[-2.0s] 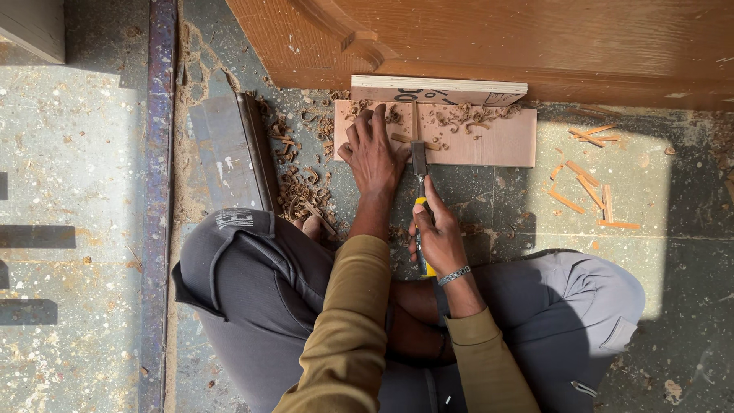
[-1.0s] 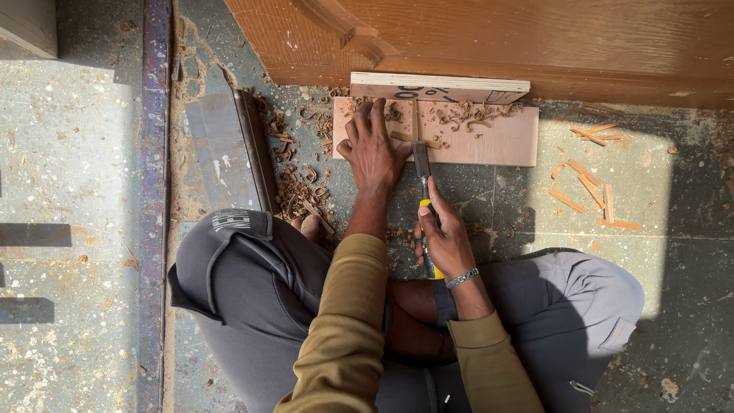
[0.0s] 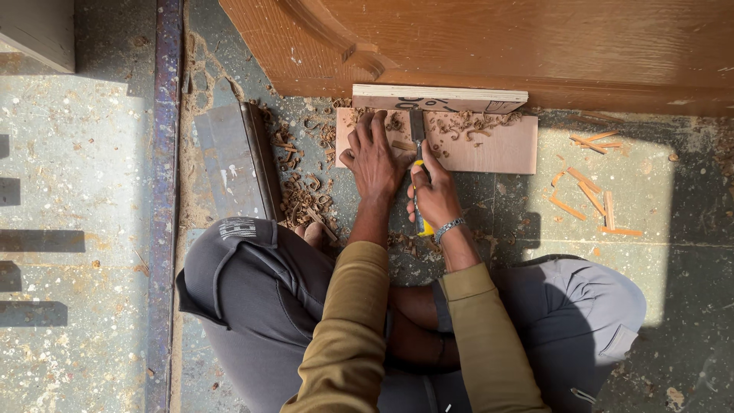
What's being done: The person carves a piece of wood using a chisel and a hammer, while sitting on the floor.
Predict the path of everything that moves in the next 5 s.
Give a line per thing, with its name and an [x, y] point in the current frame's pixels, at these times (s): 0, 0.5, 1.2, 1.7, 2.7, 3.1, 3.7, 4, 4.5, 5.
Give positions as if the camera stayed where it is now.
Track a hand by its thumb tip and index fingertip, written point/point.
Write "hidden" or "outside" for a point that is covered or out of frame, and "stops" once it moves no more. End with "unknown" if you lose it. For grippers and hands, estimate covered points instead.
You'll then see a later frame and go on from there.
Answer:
chisel with yellow and black handle: [420, 169] [458, 185] [458, 198] [454, 202] [419, 209] [434, 207] [422, 197] [422, 192] [423, 169] [444, 186]
left hand: [414, 160]/[382, 114] [421, 154]/[406, 121] [414, 148]/[400, 150] [421, 154]/[394, 146] [412, 159]/[387, 134] [414, 158]/[387, 134] [412, 159]/[387, 133] [411, 159]/[386, 132] [412, 157]/[386, 131] [413, 150]/[406, 126]
right hand: [414, 177]/[425, 146] [461, 181]/[468, 156] [457, 198]/[470, 172] [451, 203]/[463, 174] [410, 206]/[427, 177] [426, 205]/[440, 175] [414, 197]/[428, 168] [415, 187]/[427, 157] [415, 171]/[425, 141] [440, 185]/[453, 159]

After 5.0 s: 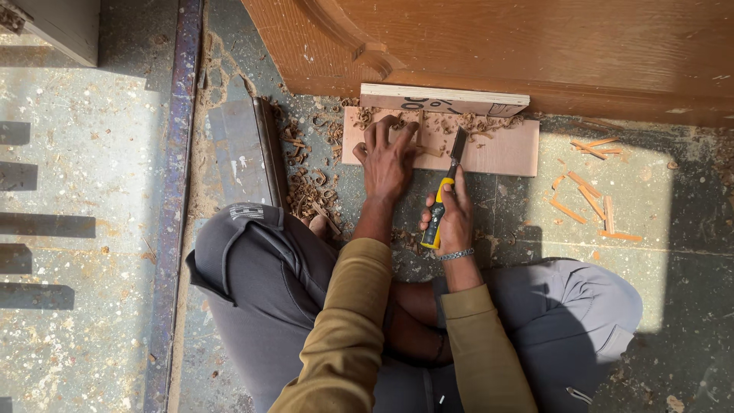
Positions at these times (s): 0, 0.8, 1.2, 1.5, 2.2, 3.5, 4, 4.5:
chisel with yellow and black handle: [446, 186] [449, 204] [435, 210] [426, 213] [426, 213] [436, 176] [426, 210] [431, 187]
left hand: [418, 150]/[412, 127] [422, 155]/[394, 134] [422, 157]/[392, 129] [417, 160]/[392, 127] stops
right hand: [442, 184]/[456, 161] [444, 221]/[446, 193] [429, 224]/[442, 195] [422, 226]/[433, 198] [417, 224]/[432, 201] [431, 186]/[448, 161] [424, 220]/[433, 190] [426, 190]/[437, 161]

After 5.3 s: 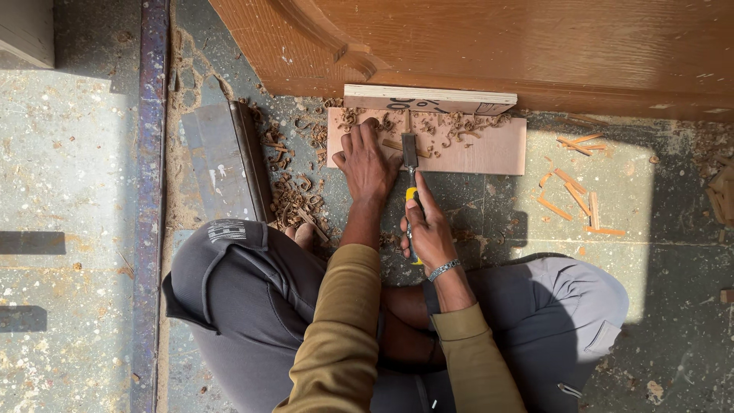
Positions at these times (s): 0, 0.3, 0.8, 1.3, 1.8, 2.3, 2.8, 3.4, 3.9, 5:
chisel with yellow and black handle: [412, 195] [411, 174] [412, 186] [465, 207] [463, 220] [453, 221] [450, 222] [443, 225] stops
thin wooden strip: [407, 125] [407, 125] [407, 125] [395, 118] [397, 125] [431, 119] [487, 167] [481, 168] [475, 169] [413, 137]
left hand: [403, 160]/[373, 124] [406, 159]/[375, 126] [404, 157]/[374, 124] [394, 127]/[386, 105] [371, 124]/[374, 118] [403, 128]/[403, 114] [435, 179]/[444, 158] [440, 173]/[462, 160] [436, 168]/[445, 173] [409, 147]/[411, 145]
right hand: [409, 205]/[420, 175] [409, 189]/[419, 158] [407, 185]/[417, 153] [465, 220]/[474, 185] [461, 226]/[472, 194] [450, 226]/[460, 194] [445, 229]/[455, 197] stops

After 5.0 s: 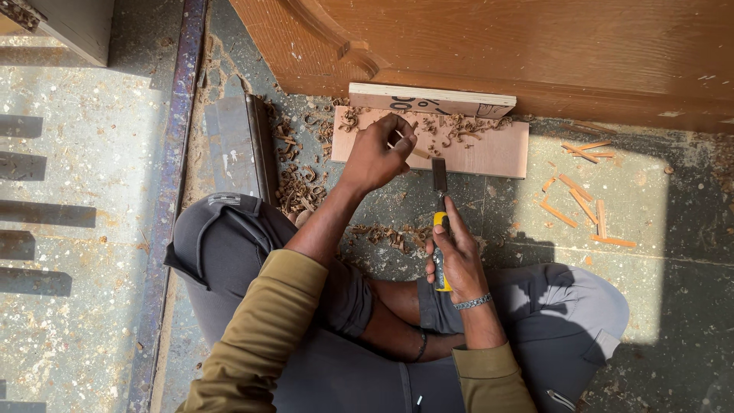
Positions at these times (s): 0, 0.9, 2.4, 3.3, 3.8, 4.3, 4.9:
chisel with yellow and black handle: [440, 221] [442, 223] [417, 205] [422, 205] [419, 199] [413, 173] [419, 195]
left hand: [406, 142]/[410, 141] [417, 149]/[399, 138] [408, 156]/[393, 127] stops
right hand: [436, 228]/[449, 199] [436, 231]/[450, 202] [418, 214]/[402, 221] [424, 212]/[409, 222] [421, 205]/[406, 223] [418, 186]/[405, 206] [419, 193]/[406, 204]

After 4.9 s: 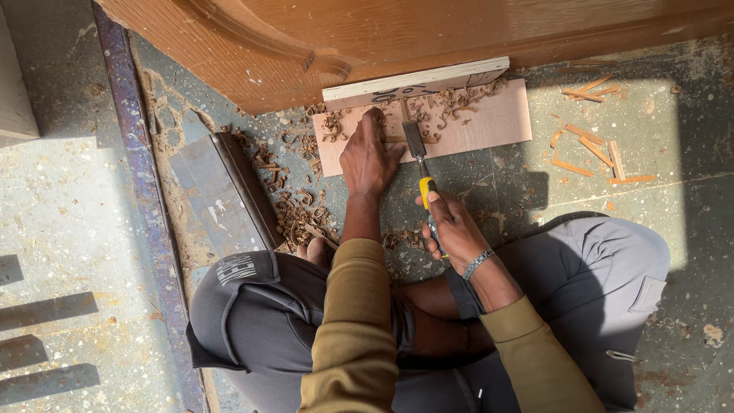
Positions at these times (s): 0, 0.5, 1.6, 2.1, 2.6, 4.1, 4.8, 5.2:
chisel with yellow and black handle: [428, 187] [450, 178] [430, 194] [427, 196] [441, 188] [417, 183] [410, 163] [437, 156]
left hand: [405, 147]/[378, 113] [405, 146]/[383, 111] [406, 145]/[378, 118] [406, 146]/[389, 115] [411, 140]/[402, 140] [401, 147]/[379, 114] stops
right hand: [429, 186]/[415, 198] [458, 188]/[445, 172] [428, 205]/[433, 167] [424, 204]/[430, 170] [440, 194]/[445, 159] [414, 191]/[420, 157] [408, 167]/[415, 135] [442, 151]/[436, 123]

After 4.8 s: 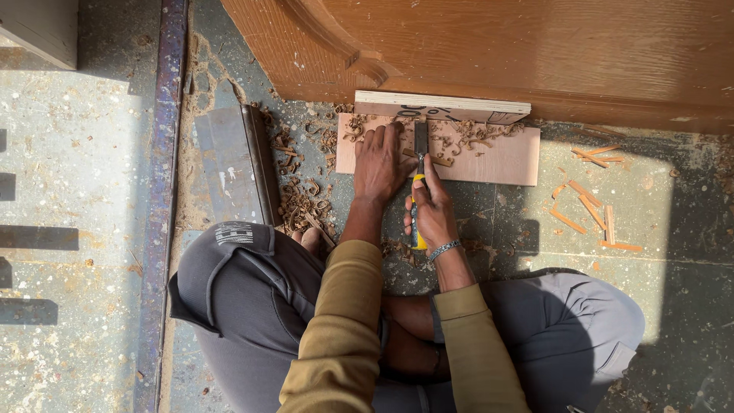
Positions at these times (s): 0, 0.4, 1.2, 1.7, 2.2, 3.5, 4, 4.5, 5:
chisel with yellow and black handle: [419, 182] [445, 181] [449, 201] [447, 202] [434, 217] [421, 201] [422, 205] [429, 180] [476, 239]
left hand: [417, 165]/[399, 129] [418, 165]/[400, 130] [421, 154]/[411, 153] [421, 154]/[411, 154] [422, 163]/[404, 138] [415, 163]/[400, 126] [416, 165]/[399, 125] [421, 164]/[402, 125] [410, 139]/[411, 126]
right hand: [416, 184]/[429, 157] [451, 177]/[452, 151] [450, 201]/[463, 175] [446, 202]/[460, 176] [432, 217]/[442, 188] [417, 203]/[431, 176] [418, 198]/[431, 170] [430, 185]/[440, 158] [479, 237]/[493, 210]

